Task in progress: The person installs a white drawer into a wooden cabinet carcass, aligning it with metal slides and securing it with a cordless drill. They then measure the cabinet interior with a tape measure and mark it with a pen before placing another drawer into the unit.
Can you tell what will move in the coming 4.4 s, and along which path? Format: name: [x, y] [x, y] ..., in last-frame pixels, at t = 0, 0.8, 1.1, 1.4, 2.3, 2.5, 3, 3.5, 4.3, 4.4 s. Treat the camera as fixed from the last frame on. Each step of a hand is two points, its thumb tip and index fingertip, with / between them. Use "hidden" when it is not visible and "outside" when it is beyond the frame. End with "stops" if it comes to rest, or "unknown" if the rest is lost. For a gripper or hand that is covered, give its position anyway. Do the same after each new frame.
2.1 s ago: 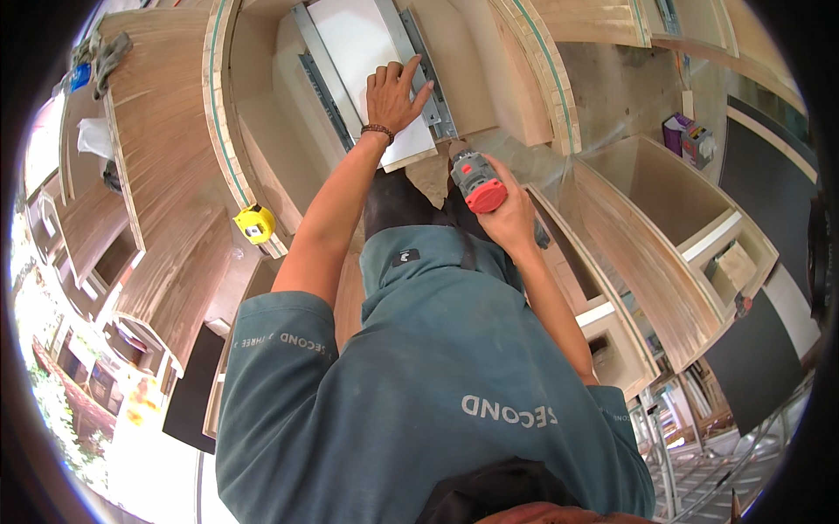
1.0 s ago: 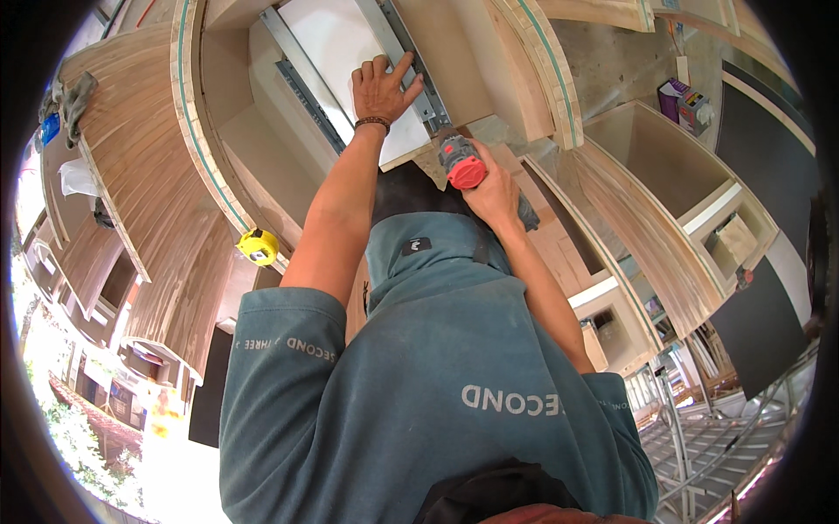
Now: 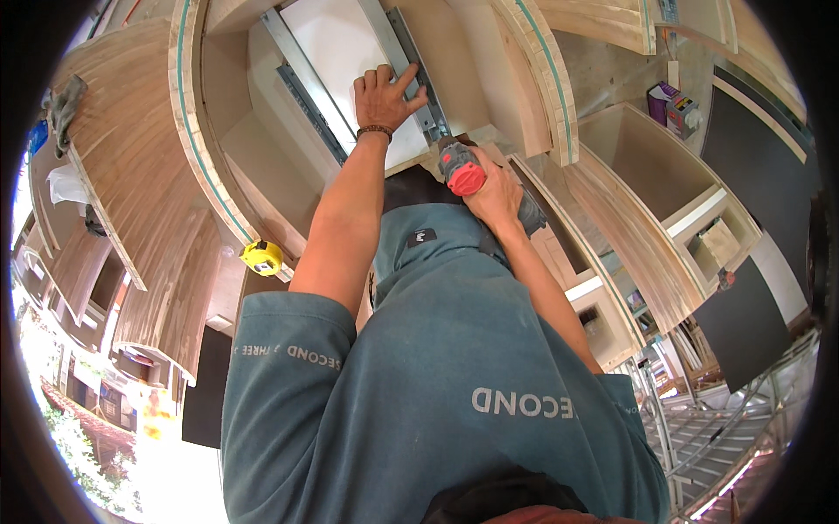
grey and red cordless drill: [461, 168] [458, 165] [458, 162] [459, 161] [468, 220] [447, 228] [427, 233] [417, 241] [400, 216] [396, 211]
right hand: [457, 176]/[471, 152] [456, 173]/[468, 150] [455, 170]/[468, 147] [457, 168]/[469, 146] [466, 231]/[468, 194] [447, 241]/[444, 204] [431, 243]/[421, 211] [418, 251]/[412, 217] [404, 224]/[398, 193] [400, 218]/[395, 187]

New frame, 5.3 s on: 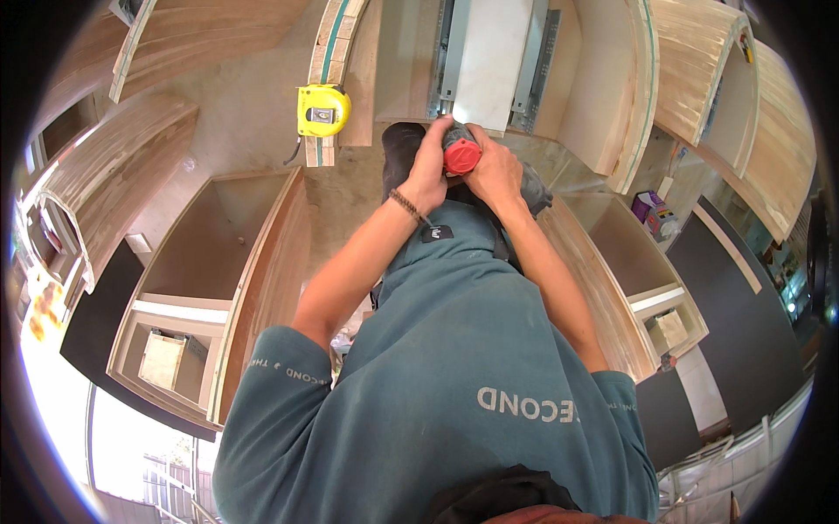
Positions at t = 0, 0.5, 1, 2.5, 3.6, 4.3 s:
grey and red cordless drill: [460, 149] [449, 135] [448, 132] [608, 129] [609, 105] [609, 105]
metal drawer slide: [451, 58] [451, 58] [451, 58] [445, 31] [436, 21] [441, 14]
metal drawer slide: [536, 65] [536, 65] [536, 65] [536, 65] [536, 65] [532, 34]
left hand: [446, 120]/[462, 132] [476, 138]/[458, 146] [474, 136]/[449, 147] [452, 43]/[442, 45] [452, 49]/[432, 47] [453, 57]/[433, 56]
right hand: [460, 157]/[468, 129] [464, 153]/[470, 130] [463, 149]/[471, 131] [579, 128]/[599, 124] [553, 123]/[575, 117] [515, 86]/[515, 90]

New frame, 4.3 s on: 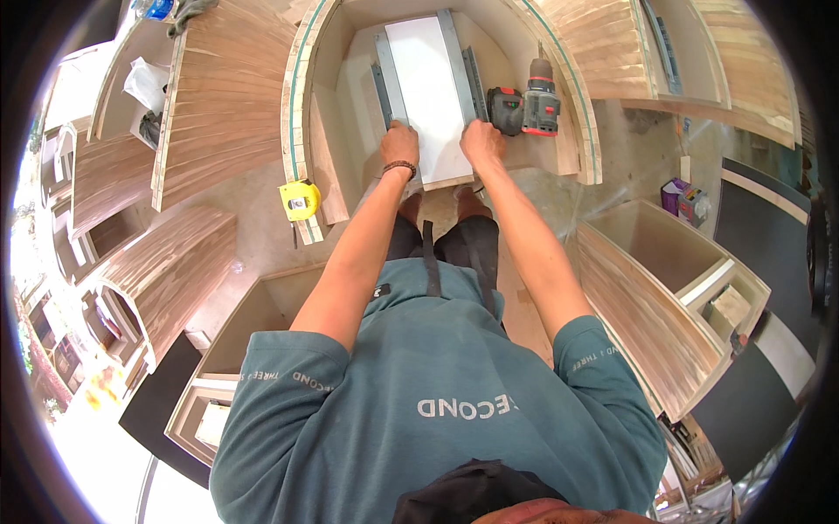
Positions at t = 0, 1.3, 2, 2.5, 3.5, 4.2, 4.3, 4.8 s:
metal drawer slide: [391, 94] [398, 120] [406, 147] [403, 145] [400, 135] [398, 128] stops
metal drawer slide: [465, 79] [473, 118] [482, 156] [474, 133] stops
left hand: [412, 127]/[398, 132] [424, 178]/[412, 181] [429, 214]/[411, 212] [399, 150]/[388, 141] [395, 157]/[392, 148] [442, 153]/[436, 127] [446, 145]/[440, 121] outside
right hand: [472, 132]/[475, 135] [476, 190]/[479, 194] [486, 250]/[490, 255] [449, 194]/[446, 201] [445, 166]/[443, 177] [519, 154]/[520, 155] [521, 154]/[521, 155] [508, 165]/[522, 156]

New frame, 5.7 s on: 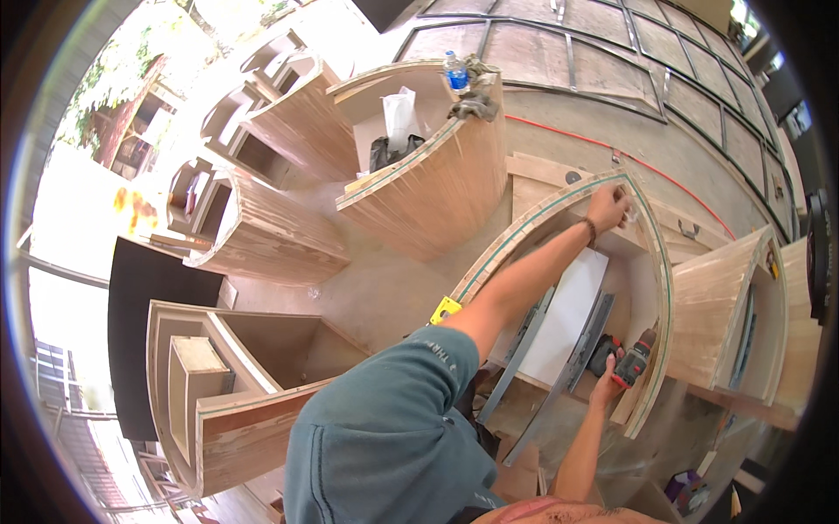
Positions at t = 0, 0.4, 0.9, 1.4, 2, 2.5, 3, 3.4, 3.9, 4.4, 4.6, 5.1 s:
grey and red cordless drill: [629, 364] [622, 416] [517, 491] [529, 478] [616, 334] [623, 303] [622, 296] [624, 292] [627, 289] [620, 349] stops
left hand: [626, 203]/[621, 201] [579, 345]/[578, 346] [544, 385]/[546, 393] [555, 379]/[559, 388] [599, 311]/[604, 314] [602, 306]/[604, 306] [602, 304]/[603, 307] [602, 305]/[600, 308] [625, 271]/[618, 280] [630, 278]/[638, 275] stops
right hand: [611, 356]/[624, 351] [603, 398]/[613, 394] [503, 465]/[524, 459] [513, 458]/[552, 447] [595, 354]/[607, 353] [608, 329]/[616, 329] [611, 324]/[618, 323] [613, 322]/[618, 323] [617, 316]/[623, 315] [619, 295]/[626, 304] stops

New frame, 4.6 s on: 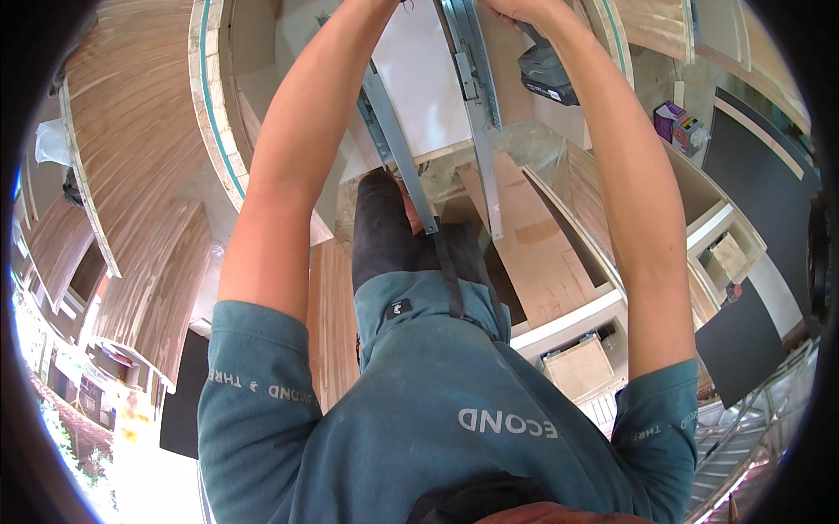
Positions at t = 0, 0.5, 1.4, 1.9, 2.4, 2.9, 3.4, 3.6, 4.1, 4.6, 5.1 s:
grey and red cordless drill: [548, 72] [542, 66] [537, 53] outside [454, 49] [437, 24] outside outside outside [482, 40] [484, 28]
left hand: outside outside outside [383, 56]/[390, 55] [380, 34]/[391, 26] [359, 31]/[368, 26] [354, 10]/outside [356, 8]/outside [345, 18]/[355, 9] outside outside
right hand: outside outside outside [497, 20]/[504, 16] [441, 89]/[449, 73] [423, 64]/[432, 55] [397, 31]/[409, 18] [395, 30]/[409, 14] [382, 20]/outside outside outside

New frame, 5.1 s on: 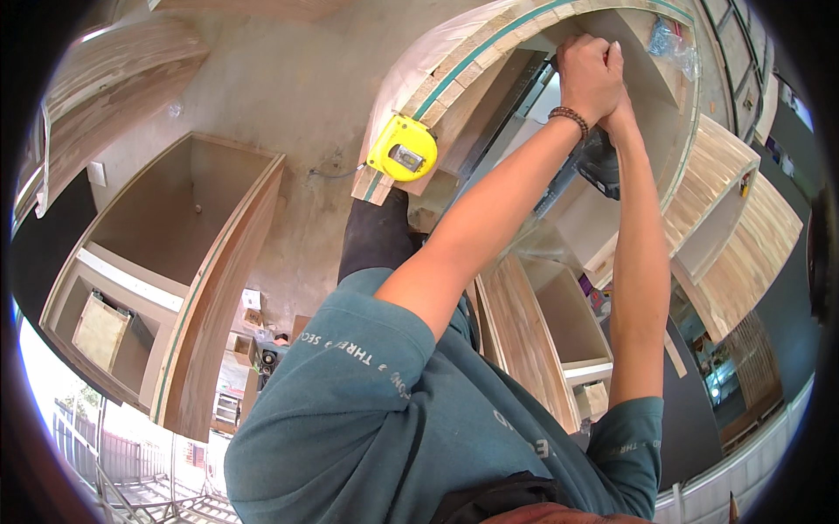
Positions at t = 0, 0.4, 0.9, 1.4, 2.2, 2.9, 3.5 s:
grey and red cordless drill: [599, 162] [596, 158] [585, 80] [631, 211] [597, 231] stops
metal drawer slide: [513, 124] [513, 124] [513, 124] [491, 125] [516, 102] [529, 110] [529, 110]
metal drawer slide: [557, 183] [557, 183] [557, 183] [557, 183] [557, 183] [571, 183] [602, 168]
left hand: [617, 51]/[605, 66] [614, 51]/[603, 65] [560, 132]/[554, 103] [431, 242]/[439, 236] [470, 198]/[492, 178] [565, 55]/[570, 16] [522, 17]/outside
right hand: [583, 79]/[585, 77] [583, 77]/[584, 76] [574, 107]/[582, 104] [611, 196]/[617, 198] [541, 217]/[552, 217] [515, 233]/[492, 219] [477, 220]/[465, 213]

